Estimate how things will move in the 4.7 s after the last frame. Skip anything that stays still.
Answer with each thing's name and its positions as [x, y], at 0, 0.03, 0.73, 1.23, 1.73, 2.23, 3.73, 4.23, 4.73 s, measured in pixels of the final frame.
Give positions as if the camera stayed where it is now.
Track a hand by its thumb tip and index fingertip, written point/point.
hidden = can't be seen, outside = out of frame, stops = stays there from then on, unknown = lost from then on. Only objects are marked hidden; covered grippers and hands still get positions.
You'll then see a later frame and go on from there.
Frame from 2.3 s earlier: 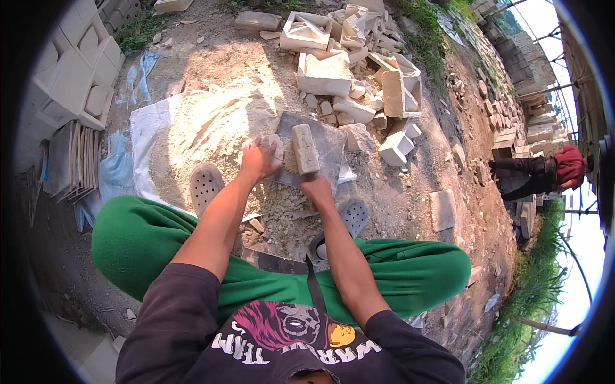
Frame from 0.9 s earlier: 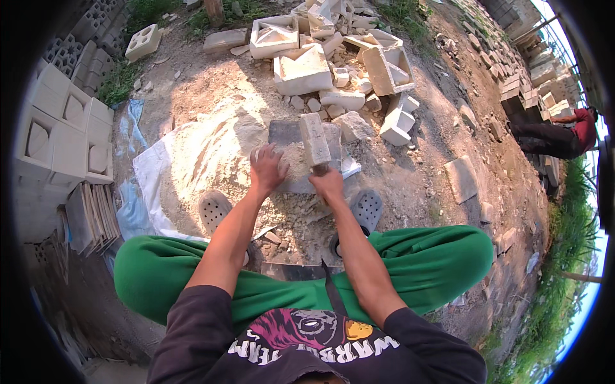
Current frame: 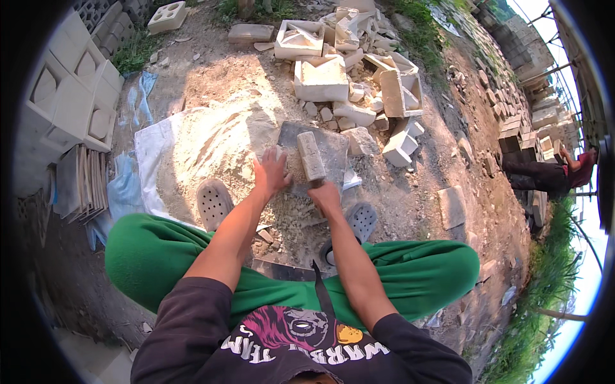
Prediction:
wooden block mallet: [310, 157] [311, 156] [329, 160] [313, 151] [316, 144] [305, 161] [333, 153] [330, 164] [327, 163]
pale concrete block fragment: hidden hidden [275, 160] [270, 161] [272, 162] [269, 163] [277, 149] [289, 157] [289, 161]
left hand: [290, 175]/[284, 151] [290, 175]/[284, 151] [289, 174]/[286, 171] [279, 176]/[269, 149] [286, 176]/[273, 151] [253, 161]/[246, 155] [273, 151]/[261, 138] [286, 167]/[280, 144] [285, 164]/[283, 148]

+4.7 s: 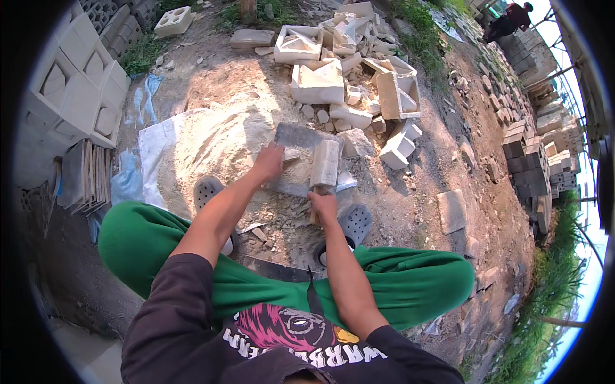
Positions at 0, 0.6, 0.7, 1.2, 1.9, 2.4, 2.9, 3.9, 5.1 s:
wooden block mallet: [325, 165] [327, 166] [327, 165] [325, 165] [321, 162] [319, 159] [320, 159] [319, 157] [307, 163]
pale concrete block fragment: [286, 162] [297, 184] [297, 176] [296, 175] [294, 181] [295, 167] [293, 167] [292, 168] [287, 168]
left hand: [282, 164]/[281, 149] [292, 192]/[294, 181] [291, 185]/[292, 175] [288, 185]/[289, 173] [286, 190]/[290, 178] [291, 174]/[290, 164] [286, 175]/[285, 162] [282, 176]/[283, 171] [278, 176]/[279, 173]

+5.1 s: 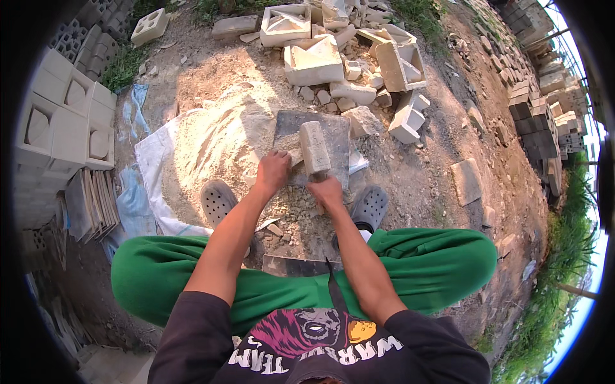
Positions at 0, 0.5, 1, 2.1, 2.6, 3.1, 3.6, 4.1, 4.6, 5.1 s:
wooden block mallet: [314, 149] [313, 150] [316, 150] [316, 152] [316, 146] [325, 135] [323, 126] [323, 118] [320, 119] [318, 128]
right hand: [310, 181]/[318, 178] [312, 183]/[322, 181] [313, 184]/[320, 181] [316, 185]/[323, 182] [314, 177]/[321, 171] [317, 169]/[322, 162] [315, 161]/[321, 155] [311, 158]/[318, 155] [312, 161]/[320, 157] [317, 167]/[324, 165]

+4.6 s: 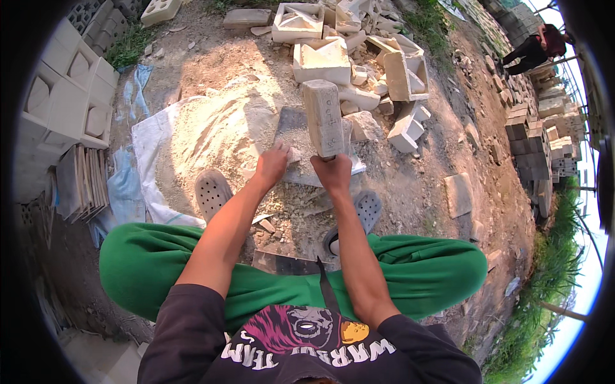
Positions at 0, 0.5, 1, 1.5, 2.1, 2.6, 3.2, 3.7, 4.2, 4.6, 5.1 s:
wooden block mallet: [324, 119] [320, 128] [313, 143] [335, 146] [335, 148] [335, 144] [310, 146] [313, 145] [315, 146] [320, 128] [320, 142]
small pale concrete chunk: hidden hidden hidden hidden hidden hidden hidden [252, 173] [252, 173] [252, 173] [284, 155]
left hand: [285, 159]/[288, 154] [285, 158]/[290, 152] [285, 157]/[287, 152] [290, 165]/[293, 159] [301, 156]/[301, 148] [301, 154]/[300, 142] [289, 162]/[282, 154] [288, 165]/[286, 151] [286, 164]/[287, 151] [285, 164]/[287, 152] [280, 168]/[277, 148]
right hand: [312, 160]/[320, 157] [316, 166]/[322, 165] [311, 182]/[319, 180] [322, 179]/[329, 179] [319, 178]/[328, 177] [323, 177]/[330, 177] [308, 181]/[317, 179] [314, 181]/[322, 181] [316, 178]/[325, 178] [313, 168]/[321, 167] [313, 179]/[322, 178]

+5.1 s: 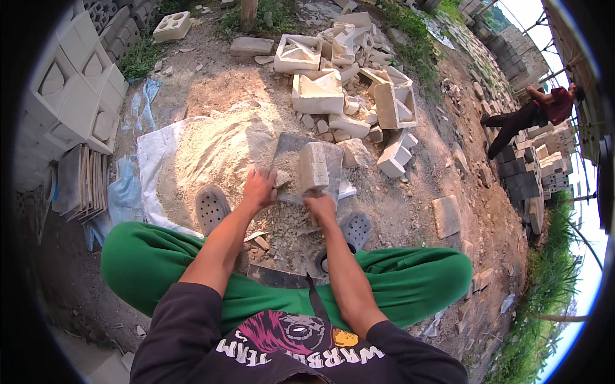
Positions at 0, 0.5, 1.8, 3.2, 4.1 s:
wooden block mallet: [313, 167] [326, 171] [302, 166] [305, 170] [327, 173]
small pale concrete chunk: [280, 179] [275, 191] [284, 181] [285, 180] hidden
left hand: [275, 190]/[273, 171] [272, 206]/[271, 186] [282, 189]/[282, 181] [282, 187]/[281, 182] [302, 186]/[295, 168]

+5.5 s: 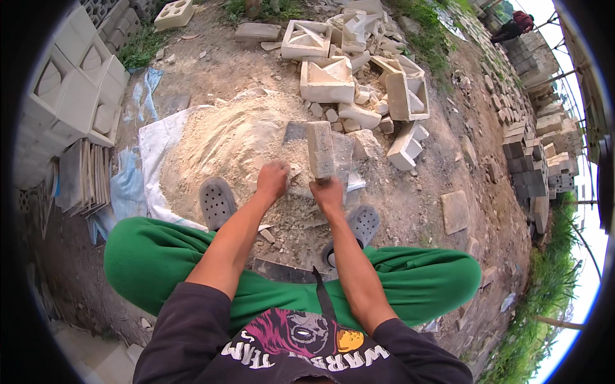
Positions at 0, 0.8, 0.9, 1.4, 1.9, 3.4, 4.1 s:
wooden block mallet: [320, 151] [332, 161] [329, 161] [320, 158] [317, 158] [318, 151] [318, 141]
left hand: [286, 177]/[288, 167] [303, 173]/[294, 161] [305, 176]/[299, 161] [293, 179]/[291, 163] stops
right hand: [314, 186]/[319, 184] [316, 193]/[321, 196] [314, 194]/[319, 197] [315, 190]/[324, 189] [315, 191]/[323, 187] [311, 187]/[320, 185] [313, 178]/[319, 175]

